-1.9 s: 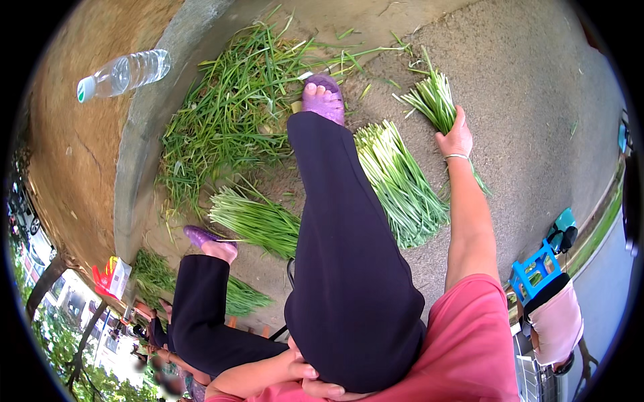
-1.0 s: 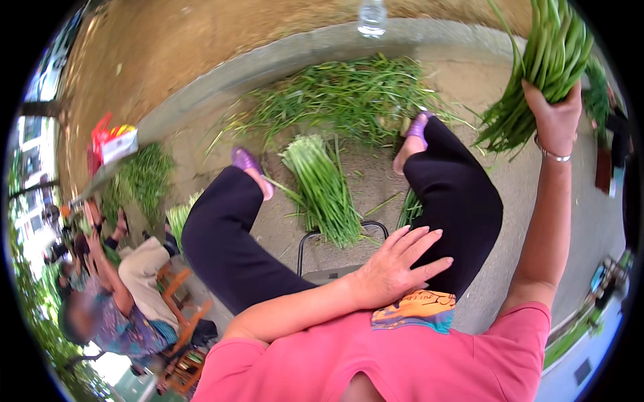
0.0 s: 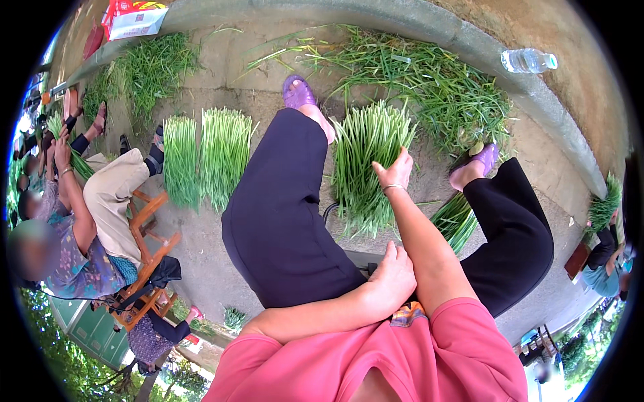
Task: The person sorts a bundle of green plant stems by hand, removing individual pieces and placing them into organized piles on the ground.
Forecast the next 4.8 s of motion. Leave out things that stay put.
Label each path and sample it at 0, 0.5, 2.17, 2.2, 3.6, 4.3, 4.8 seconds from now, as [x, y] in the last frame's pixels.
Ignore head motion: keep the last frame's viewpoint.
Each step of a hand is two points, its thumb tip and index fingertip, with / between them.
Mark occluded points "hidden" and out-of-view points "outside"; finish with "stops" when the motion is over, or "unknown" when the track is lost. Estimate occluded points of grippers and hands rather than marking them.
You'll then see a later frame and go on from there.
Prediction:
handful of pale-tipped green stems: hidden hidden [454, 270] [457, 274] [428, 328] [386, 336] [319, 324]
bunch of green stems and leaves: hidden hidden hidden hidden [508, 330] [532, 347] [548, 349]
left hand: [400, 276]/[402, 264] [405, 275]/[406, 261] [440, 285]/[459, 252] [439, 286]/[457, 258] [449, 340]/[461, 317] [409, 342]/[411, 333] [340, 331]/[339, 324]
right hand: [375, 164]/[405, 147] [386, 153]/[408, 142] [456, 308]/[482, 254] [466, 316]/[495, 257] [507, 331]/[501, 327] [554, 349]/[554, 348] [570, 355]/[571, 351]

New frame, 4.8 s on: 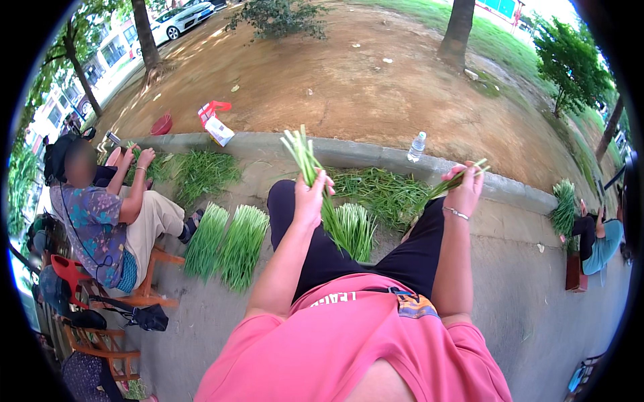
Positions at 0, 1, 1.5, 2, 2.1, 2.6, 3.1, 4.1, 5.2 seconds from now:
handful of pale-tipped green stems: [316, 186] [361, 210] [361, 208] [350, 206] [352, 206] [359, 207] [349, 204] [358, 204] [355, 205]
bunch of green stems and leaves: [455, 181] [392, 186] [387, 191] [417, 183] [416, 189] [397, 187] [407, 186] [390, 193] [388, 198]
left hand: [323, 173]/[323, 173] [374, 200]/[382, 201] [374, 201]/[379, 201] [361, 192]/[365, 197] [362, 194]/[368, 199] [371, 201]/[378, 198] [355, 189]/[359, 187] [366, 193]/[374, 196] [367, 196]/[373, 193]
right hand: [471, 166]/[466, 163] [382, 180]/[383, 179] [376, 185]/[373, 188] [428, 162]/[420, 165] [424, 162]/[417, 167] [388, 170]/[386, 171] [412, 165]/[404, 166] [371, 176]/[378, 179] [375, 186]/[378, 186]

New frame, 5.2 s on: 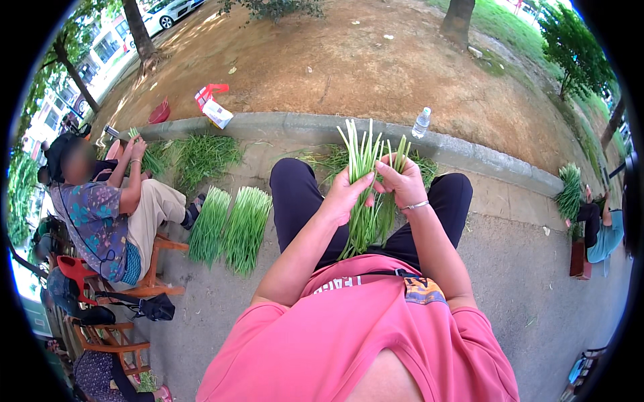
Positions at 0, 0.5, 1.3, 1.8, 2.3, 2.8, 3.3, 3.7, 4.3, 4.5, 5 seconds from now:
bunch of green stems and leaves: [394, 175] [400, 171] [421, 167] [424, 172] [398, 172] [402, 167] [420, 166] [423, 173] [405, 175] [396, 170] [400, 168]
left hand: [372, 173]/[378, 170] [374, 175]/[377, 170] [369, 174]/[368, 173] [360, 169]/[361, 171] [374, 175]/[380, 178] [371, 173]/[375, 172] [366, 174]/[369, 176] [363, 175]/[366, 177] [371, 180]/[371, 181] [374, 181]/[376, 182] [367, 175]/[373, 177]
right hand: [380, 163]/[383, 163] [388, 155]/[389, 157] [439, 139]/[437, 145] [430, 145]/[425, 149] [387, 152]/[386, 154] [399, 148]/[393, 151] [431, 138]/[427, 141] [423, 143]/[423, 146] [394, 151]/[392, 152] [382, 150]/[383, 152] [394, 149]/[387, 149]

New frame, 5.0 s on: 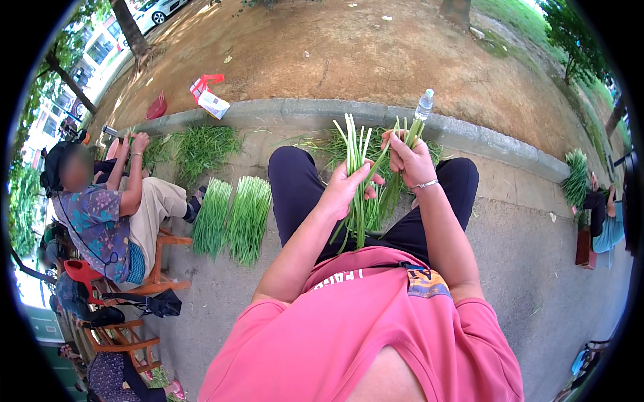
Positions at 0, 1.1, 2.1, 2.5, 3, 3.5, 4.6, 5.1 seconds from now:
bunch of green stems and leaves: [402, 156] [449, 155] [390, 167] [395, 162] [434, 159] [399, 163] stops
right hand: [396, 135]/[388, 136] [477, 130]/[469, 129] [381, 145]/[376, 149] [391, 141]/[384, 145] [442, 129]/[437, 132] [385, 143]/[386, 146] [381, 163]/[380, 159] [384, 162]/[383, 157]

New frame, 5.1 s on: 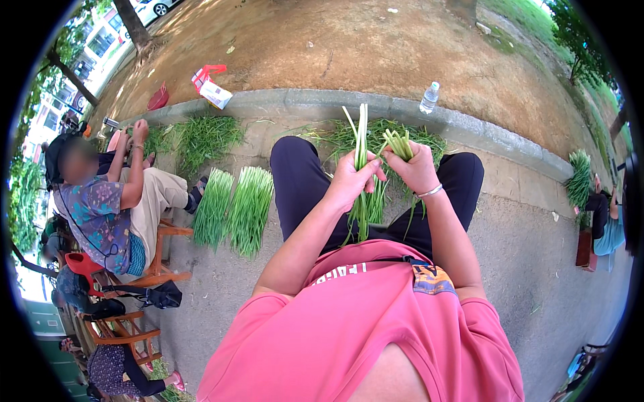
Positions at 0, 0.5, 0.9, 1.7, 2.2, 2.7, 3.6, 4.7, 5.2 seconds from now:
bunch of green stems and leaves: [404, 157] [402, 157] [402, 158] [401, 163] [402, 163] [394, 165] [406, 150] [413, 153] [416, 152]
right hand: [389, 154]/[388, 149] [386, 156]/[387, 152] [387, 155]/[388, 152] [386, 149]/[383, 149] [387, 150]/[386, 151] [386, 147]/[377, 151] [392, 131]/[391, 133] [410, 130]/[403, 132] [419, 127]/[410, 131]

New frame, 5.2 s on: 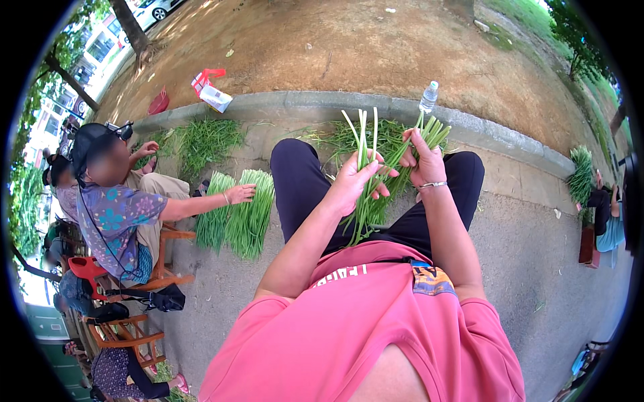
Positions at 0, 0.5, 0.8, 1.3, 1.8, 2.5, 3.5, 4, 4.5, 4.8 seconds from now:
bunch of green stems and leaves: [415, 155] [456, 148] [402, 158] [420, 152] [461, 149] [402, 161] [409, 163] [407, 159] [410, 157] [412, 165]
left hand: [376, 160]/[381, 160] [372, 159]/[377, 160] [381, 165]/[386, 164] [379, 163]/[387, 168] [362, 159]/[369, 165] [384, 167]/[393, 177] [384, 166]/[391, 167] [385, 171]/[383, 166] [381, 162]/[386, 167] [379, 162]/[388, 174]
right hand: [417, 130]/[408, 134] [466, 120]/[458, 127] [393, 133]/[394, 135] [428, 119]/[422, 124] [478, 120]/[471, 123] [392, 139]/[391, 138] [405, 136]/[398, 134] [406, 136]/[397, 134] [416, 129]/[408, 132] [407, 134]/[404, 137]

